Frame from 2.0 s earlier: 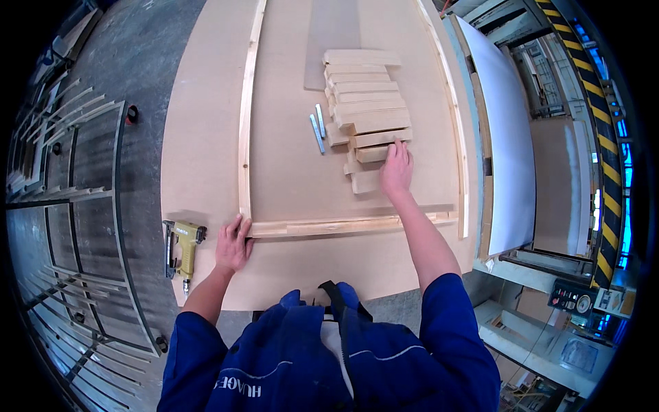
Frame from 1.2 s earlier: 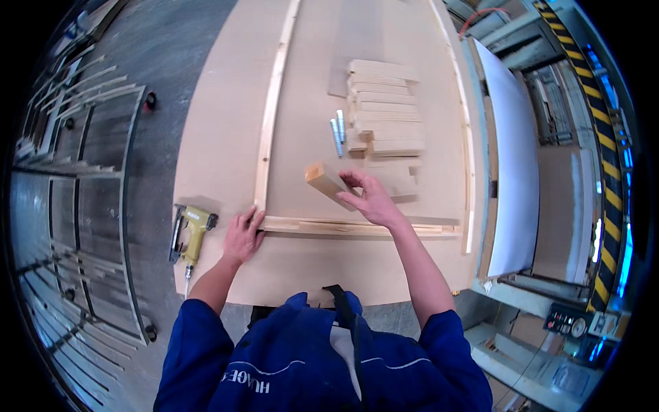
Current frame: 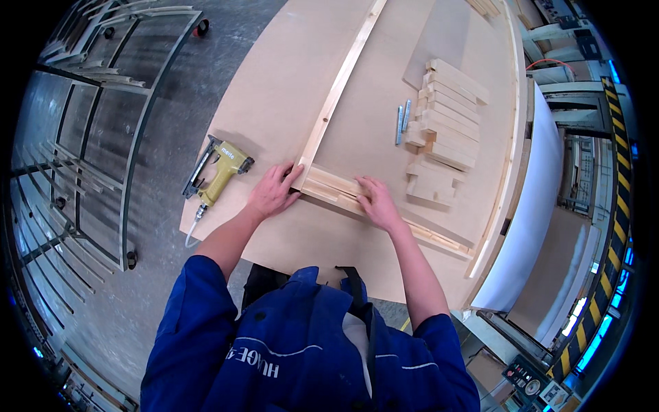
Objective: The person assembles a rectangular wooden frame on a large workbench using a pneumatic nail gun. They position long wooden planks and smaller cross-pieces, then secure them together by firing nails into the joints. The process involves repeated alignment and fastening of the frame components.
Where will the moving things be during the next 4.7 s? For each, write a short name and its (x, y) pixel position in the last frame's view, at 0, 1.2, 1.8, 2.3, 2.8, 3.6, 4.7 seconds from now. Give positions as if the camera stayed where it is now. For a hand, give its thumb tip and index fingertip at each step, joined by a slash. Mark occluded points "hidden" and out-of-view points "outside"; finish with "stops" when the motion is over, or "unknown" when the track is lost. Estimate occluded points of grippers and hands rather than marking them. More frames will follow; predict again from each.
yellow pneumatic nail gun: (218, 169) (218, 169) (218, 169) (218, 169) (220, 166) (258, 187) (254, 186)
left hand: (298, 195)/(300, 165) (297, 196)/(301, 168) (295, 196)/(302, 169) (293, 194)/(302, 166) (228, 186)/(217, 158) (270, 187)/(262, 195) (268, 187)/(260, 198)
right hand: (359, 200)/(359, 179) (380, 228)/(389, 201) (387, 229)/(388, 212) (319, 203)/(334, 167) (300, 194)/(304, 158) (297, 194)/(302, 157) (371, 221)/(378, 205)

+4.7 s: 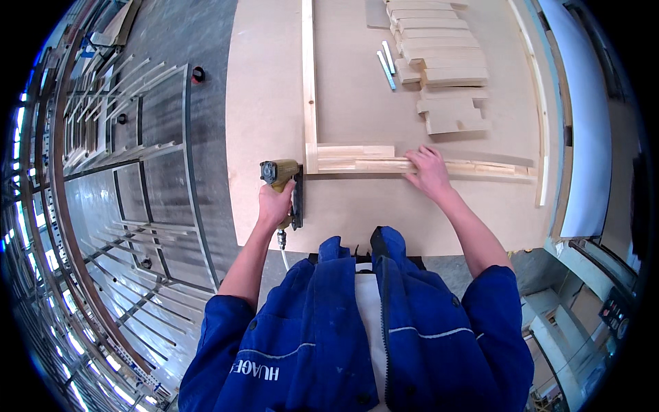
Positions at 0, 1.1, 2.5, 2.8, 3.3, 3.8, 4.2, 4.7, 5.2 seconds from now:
yellow pneumatic nail gun: (281, 185) (289, 188) (293, 187) (298, 172) (303, 170) (303, 175) (265, 172) (315, 159) (320, 161)
left hand: (293, 182)/(291, 194) (299, 193)/(293, 194) (305, 189)/(301, 190) (309, 177)/(303, 180) (314, 176)/(306, 183) (313, 182)/(306, 183) (271, 184)/(268, 170) (314, 171)/(309, 165) (319, 172)/(316, 163)
right hand: (409, 177)/(408, 157) (323, 177)/(307, 146) (322, 174)/(318, 138) (323, 176)/(323, 145) (323, 176)/(323, 145) (321, 175)/(323, 145) (373, 155)/(374, 137) (386, 152)/(389, 142) (384, 154)/(389, 142)

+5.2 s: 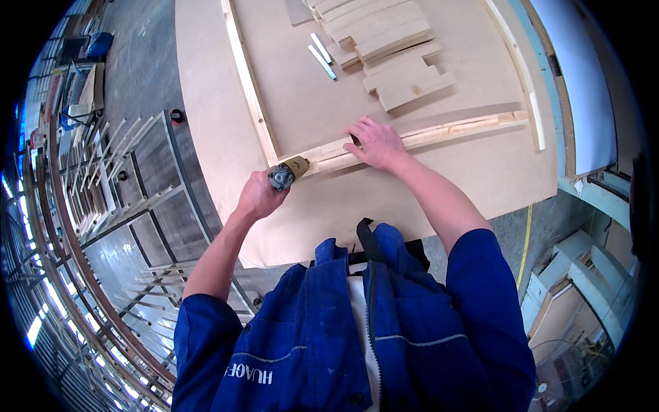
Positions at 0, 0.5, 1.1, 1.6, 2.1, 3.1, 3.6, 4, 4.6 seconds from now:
yellow pneumatic nail gun: (287, 173) (314, 166) (296, 293) hidden hidden (431, 221) (444, 193) (436, 192) (447, 197)
long wooden plank: (516, 54) (516, 54) (516, 54) (516, 54) (516, 54) (516, 54) (516, 54) (516, 54) outside
left hand: (286, 184)/(283, 177) (311, 177)/(308, 168) (311, 299)/(301, 305) (327, 270)/(317, 269) (359, 248)/(344, 242) (436, 236)/(434, 211) (448, 209)/(451, 183) (444, 204)/(440, 179) (448, 167)/(432, 152)
right hand: (347, 146)/(350, 133) (346, 148)/(349, 132) (351, 145)/(344, 129) (468, 251)/(475, 240) (440, 289)/(440, 284) (499, 255)/(500, 252) (528, 224)/(527, 220) (539, 172)/(539, 161) (522, 147)/(525, 133)

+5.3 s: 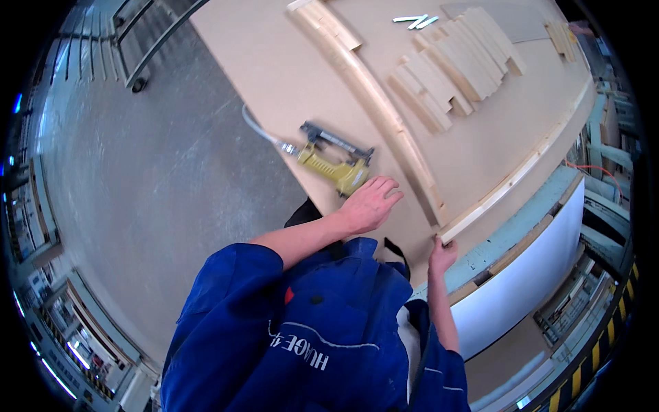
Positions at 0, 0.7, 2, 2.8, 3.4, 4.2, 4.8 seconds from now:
short wooden block: hidden hidden hidden hidden hidden (430, 97) (442, 116)
long wooden plank: (535, 157) (517, 177) (531, 151) (534, 149) (536, 156) (549, 140) (552, 153)
left hand: (387, 209)/(401, 195) (346, 241)/(358, 222) (356, 244)/(361, 224) (360, 236)/(366, 222) (352, 248)/(359, 229) (411, 89)/(413, 67) (451, 132)/(461, 121)
right hand: (438, 235)/(443, 236) (436, 229)/(446, 223) (452, 222)/(468, 212) (458, 219)/(471, 208) (445, 222)/(458, 210) (433, 234)/(441, 220) (433, 232)/(438, 219)

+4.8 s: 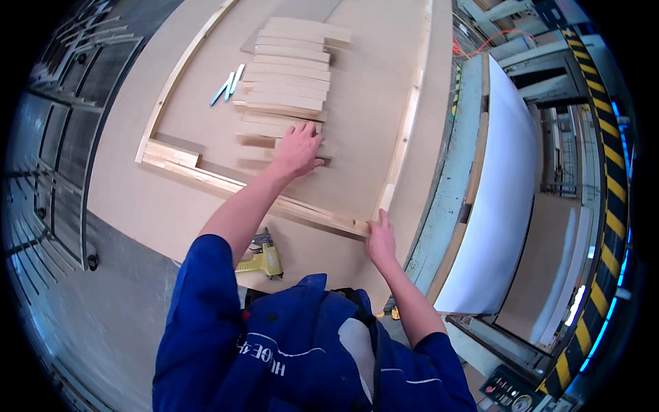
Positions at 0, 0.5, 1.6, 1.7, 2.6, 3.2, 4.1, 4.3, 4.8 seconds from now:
short wooden block: (302, 150) (378, 185) (330, 198) (332, 200) (351, 211) (352, 203) (370, 256) (371, 265) (339, 201)
long wooden plank: (414, 98) (435, 128) (448, 156) (448, 157) (445, 154) (461, 165) (498, 178) stops
left hand: (318, 156)/(319, 140) (361, 192)/(371, 171) (319, 175)/(294, 178) (322, 180)/(296, 174) (332, 207)/(330, 195) (322, 203)/(331, 187) (343, 251)/(361, 236) (344, 256)/(363, 241) (313, 199)/(321, 184)
right hand: (373, 237)/(369, 223) (366, 231)/(362, 220) (360, 237)/(368, 204) (359, 238)/(369, 204) (358, 238)/(363, 202) (370, 223)/(392, 198) (384, 259)/(379, 260) (386, 269)/(383, 275) (378, 237)/(397, 219)

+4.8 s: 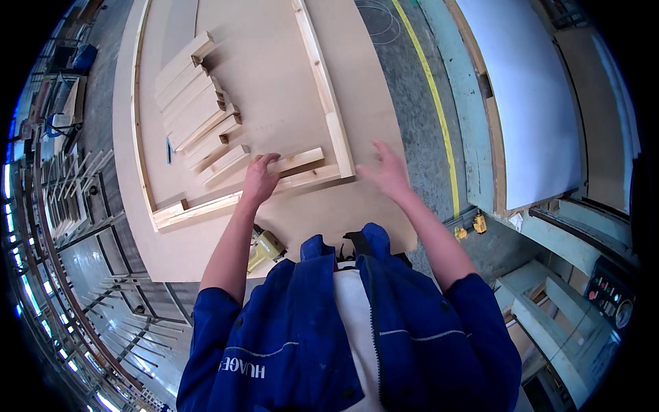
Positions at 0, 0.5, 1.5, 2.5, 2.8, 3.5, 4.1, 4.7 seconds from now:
short wooden block: (297, 162) (310, 165) (303, 167) stops
yellow pneumatic nail gun: (264, 248) (264, 248) (268, 241) (343, 188) (345, 190) (314, 203) (308, 204) (308, 207)
long wooden plank: (318, 62) (317, 63) (317, 66) (302, 7) outside (299, 5) (315, 63) (299, 3)
left hand: (278, 174)/(277, 156) (289, 172)/(294, 159) (271, 250)/(264, 240) (340, 195)/(330, 195) (338, 192)/(329, 189) (314, 201)/(309, 203) (309, 203)/(309, 212) (307, 202)/(307, 211)
right hand: (362, 170)/(373, 140) (344, 181)/(324, 149) (343, 178)/(322, 148) (343, 177)/(320, 150) (341, 179)/(319, 149) (338, 181)/(319, 148) stops

